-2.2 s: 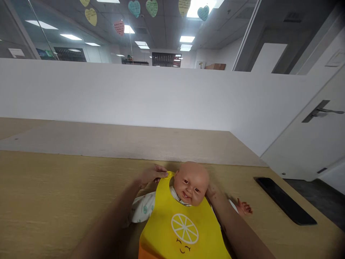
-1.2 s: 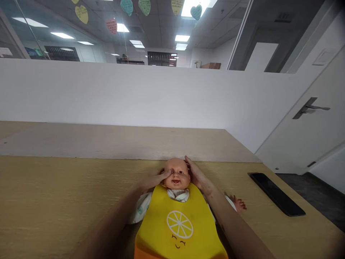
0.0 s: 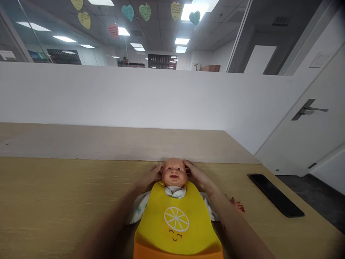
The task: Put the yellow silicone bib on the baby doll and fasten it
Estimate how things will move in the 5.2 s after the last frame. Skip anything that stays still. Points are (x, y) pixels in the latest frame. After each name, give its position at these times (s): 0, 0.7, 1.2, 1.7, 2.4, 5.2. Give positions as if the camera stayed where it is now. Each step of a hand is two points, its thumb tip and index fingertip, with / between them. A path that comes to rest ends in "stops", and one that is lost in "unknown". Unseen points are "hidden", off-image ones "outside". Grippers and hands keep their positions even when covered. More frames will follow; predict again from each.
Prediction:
baby doll in white patterned clothes: (175, 200) (175, 200) (176, 205) outside hidden hidden
yellow silicone bib with orange pocket: (177, 223) (176, 224) (176, 236) outside hidden hidden
left hand: (165, 163)/(170, 170) (166, 168)/(164, 181) (173, 175)/(174, 180) outside/(157, 245) unknown
right hand: (183, 161)/(179, 164) (188, 165)/(184, 173) (186, 175)/(179, 181) outside/(199, 225) unknown

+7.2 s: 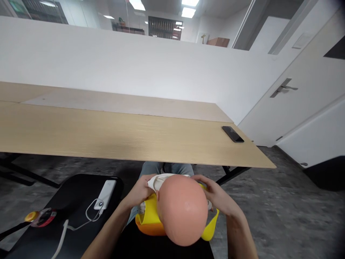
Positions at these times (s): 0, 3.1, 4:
baby doll in white patterned clothes: (179, 201) (175, 141) (175, 141)
yellow silicone bib with orange pocket: (152, 218) (177, 146) (178, 141)
left hand: (160, 192)/(167, 185) (165, 129)/(160, 134) (168, 122)/(168, 124)
right hand: (197, 191)/(192, 180) (195, 124)/(199, 121) (194, 130)/(194, 126)

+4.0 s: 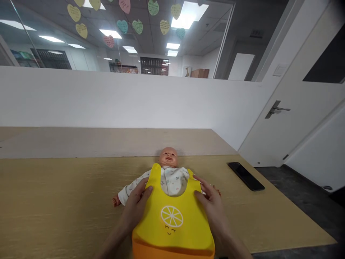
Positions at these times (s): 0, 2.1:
yellow silicone bib with orange pocket: (172, 219) (173, 187)
left hand: (155, 185)/(156, 181) (158, 161)/(155, 161)
right hand: (195, 191)/(193, 177) (184, 153)/(180, 148)

